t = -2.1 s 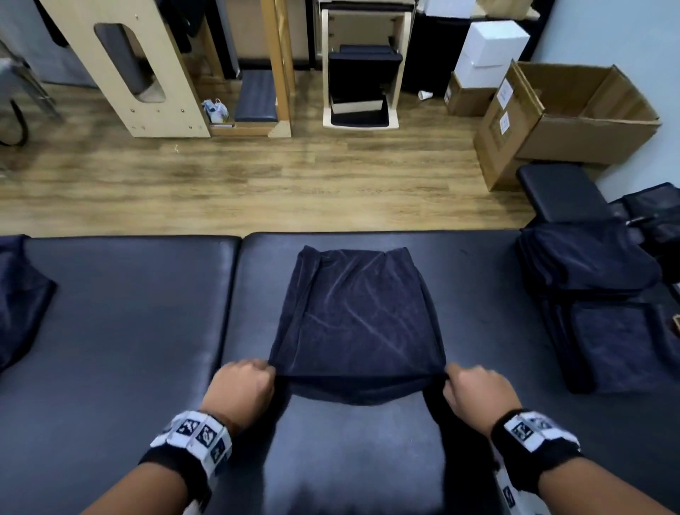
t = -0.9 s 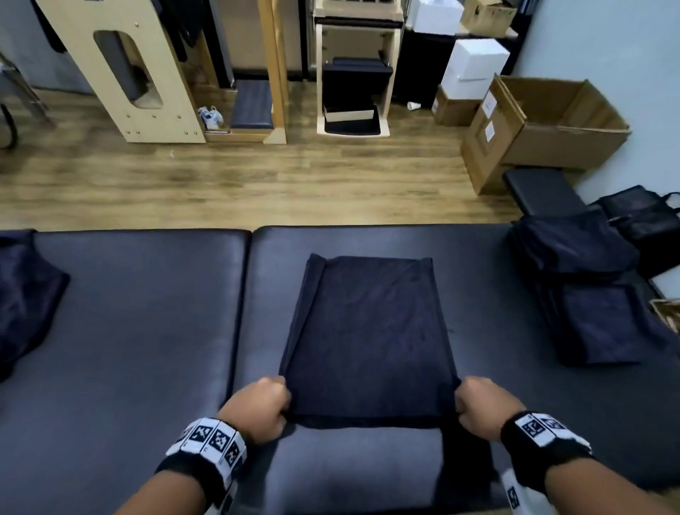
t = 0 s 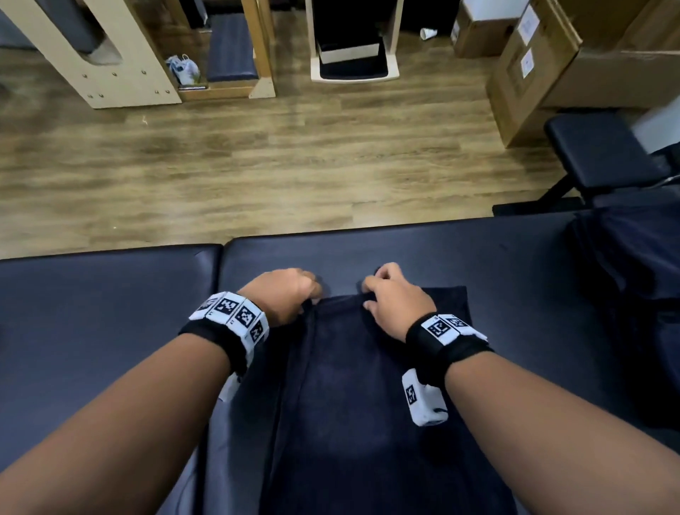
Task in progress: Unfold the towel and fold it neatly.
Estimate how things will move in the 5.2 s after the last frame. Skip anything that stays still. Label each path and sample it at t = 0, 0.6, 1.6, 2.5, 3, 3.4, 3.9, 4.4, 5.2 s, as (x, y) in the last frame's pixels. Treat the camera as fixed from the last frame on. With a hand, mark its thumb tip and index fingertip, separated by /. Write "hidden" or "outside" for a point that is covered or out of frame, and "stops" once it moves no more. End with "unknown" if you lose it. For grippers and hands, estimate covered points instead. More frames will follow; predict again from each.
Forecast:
dark navy towel with white logo: (372, 409) (369, 400) (385, 396) (386, 402) (392, 351) (392, 327) (393, 373) (386, 392) (393, 332)
left hand: (298, 308)/(312, 307) (283, 292)/(262, 301) (306, 362)/(285, 362) outside/(267, 510) (278, 317)/(288, 311) (306, 306)/(312, 288) (351, 450)/(323, 435) outside (368, 339)/(360, 299)
right hand: (365, 306)/(365, 295) (374, 295)/(382, 292) (468, 346)/(481, 320) (511, 504)/(500, 486) (509, 332)/(503, 324) (426, 361)/(429, 326) (390, 443)/(394, 419) outside/(411, 499) (422, 347)/(422, 314)

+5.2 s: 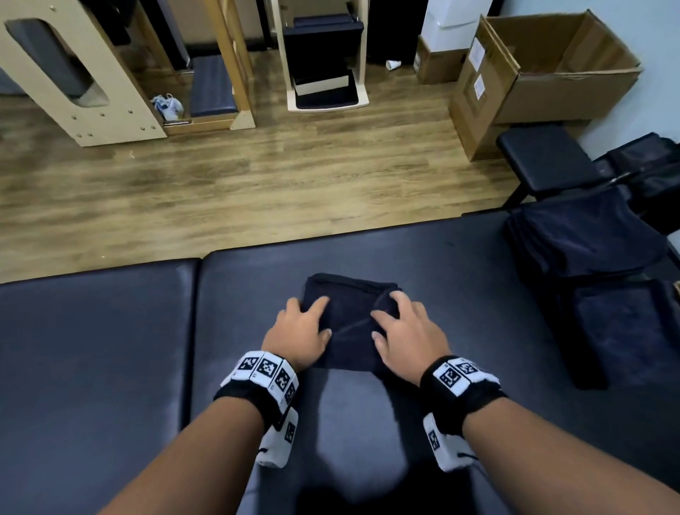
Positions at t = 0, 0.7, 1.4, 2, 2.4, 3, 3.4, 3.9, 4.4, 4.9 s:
dark navy towel with white logo: (352, 322) (380, 429) (575, 364) (625, 332) (619, 317) stops
left hand: (330, 329)/(322, 295) (366, 443)/(344, 437) (570, 367)/(546, 364) (669, 362)/(612, 300) (560, 412)/(521, 400) outside outside outside outside outside
right hand: (376, 331)/(376, 304) (422, 441)/(421, 432) (647, 367)/(630, 344) outside/(672, 293) (656, 344)/(622, 312) outside outside outside outside outside

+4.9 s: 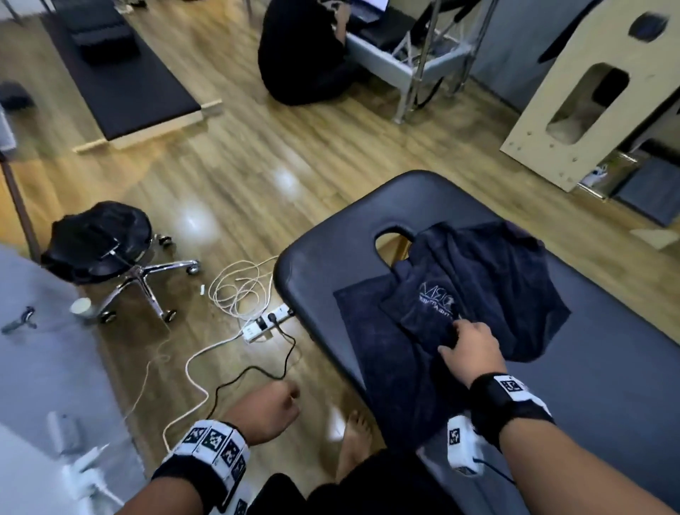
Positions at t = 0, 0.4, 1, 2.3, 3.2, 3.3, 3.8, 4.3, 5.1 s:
dark navy towel with white logo: (478, 289) (482, 288) (547, 367) outside outside outside outside outside outside
left hand: (295, 405)/(298, 397) (379, 341)/(383, 328) (498, 335)/(509, 334) outside outside outside outside unknown
right hand: (442, 349)/(457, 327) (467, 305)/(470, 306) (643, 385)/(651, 383) outside outside outside outside unknown

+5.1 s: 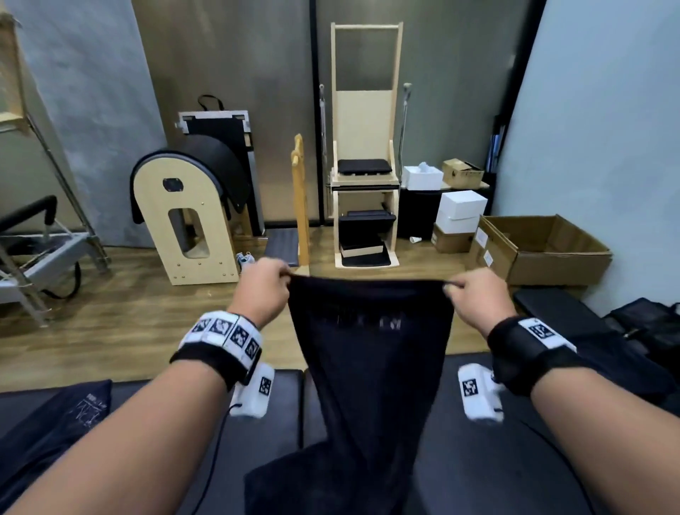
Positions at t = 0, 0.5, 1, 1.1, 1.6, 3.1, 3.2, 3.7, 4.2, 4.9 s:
dark navy towel with white logo: (367, 398) (370, 280) (428, 470) (447, 507) outside (410, 450) (404, 425) (407, 337) outside (435, 496)
left hand: (284, 290)/(295, 291) (260, 246)/(269, 234) outside outside outside (332, 373)/(330, 374) (331, 356)/(331, 356) (337, 375)/(345, 371) outside (365, 480)/(363, 464)
right hand: (447, 300)/(447, 311) (495, 250)/(485, 242) outside outside outside (453, 367)/(450, 371) (455, 352)/(451, 353) (506, 368)/(496, 364) outside (506, 491)/(499, 478)

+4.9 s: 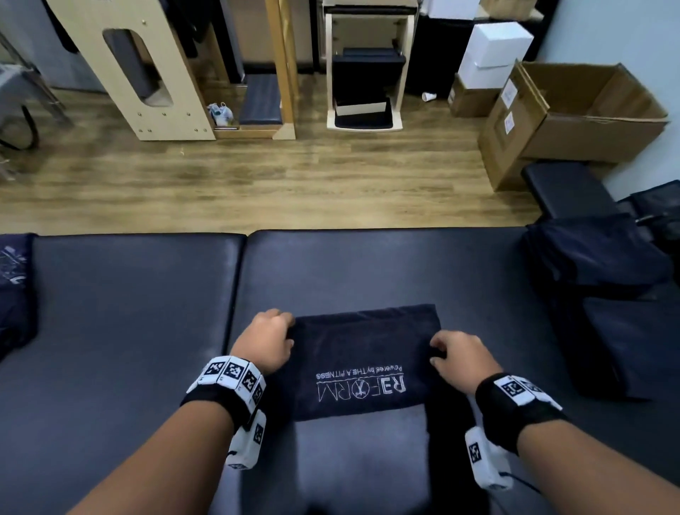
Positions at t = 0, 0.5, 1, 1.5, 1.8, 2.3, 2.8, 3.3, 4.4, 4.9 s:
dark navy towel with white logo: (359, 362) (357, 372) (394, 410) (398, 402) (400, 380) (399, 345) (399, 354) (490, 388) outside outside
left hand: (289, 343)/(291, 329) (292, 376)/(280, 363) (323, 487)/(328, 456) (321, 504)/(333, 494) (360, 402)/(362, 393) (376, 333)/(360, 318) (377, 354)/(364, 348) (459, 397)/(447, 379) (662, 470)/(624, 416) (660, 483)/(630, 422)
right hand: (433, 363)/(431, 350) (422, 364)/(420, 351) (393, 491)/(369, 441) outside/(413, 497) (433, 416)/(426, 396) (429, 347)/(448, 353) (427, 362)/(440, 364) (523, 385)/(522, 380) outside outside

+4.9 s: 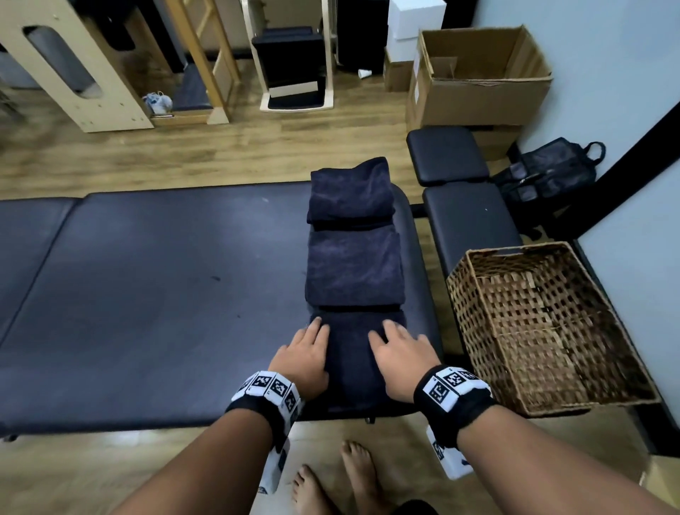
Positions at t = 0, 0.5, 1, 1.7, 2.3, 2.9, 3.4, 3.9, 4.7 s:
dark navy towel with white logo: (357, 359) (360, 345) hidden hidden hidden hidden hidden hidden hidden
left hand: (321, 370)/(326, 328) (222, 441)/(227, 430) outside outside outside outside outside outside outside
right hand: (391, 376)/(378, 330) (316, 374)/(304, 358) (180, 466)/(181, 449) (5, 502)/(24, 476) outside outside outside outside outside

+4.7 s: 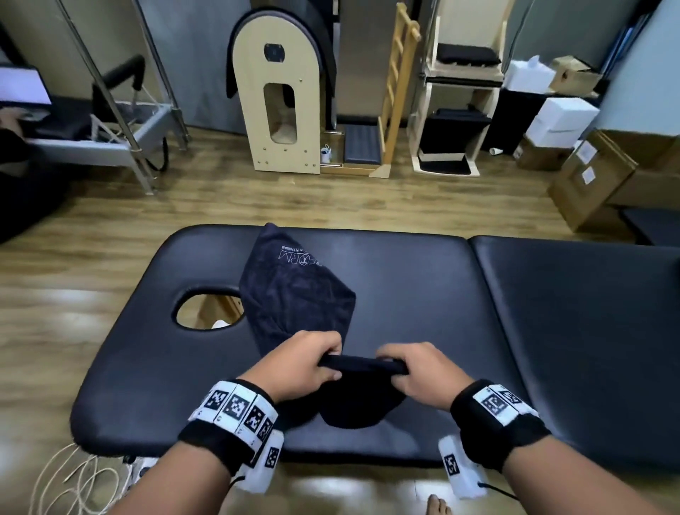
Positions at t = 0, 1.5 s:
dark navy towel with white logo: (313, 329) (423, 262)
left hand: (340, 374)/(327, 361) (399, 173)/(409, 174)
right hand: (401, 381)/(385, 373) (536, 198)/(531, 205)

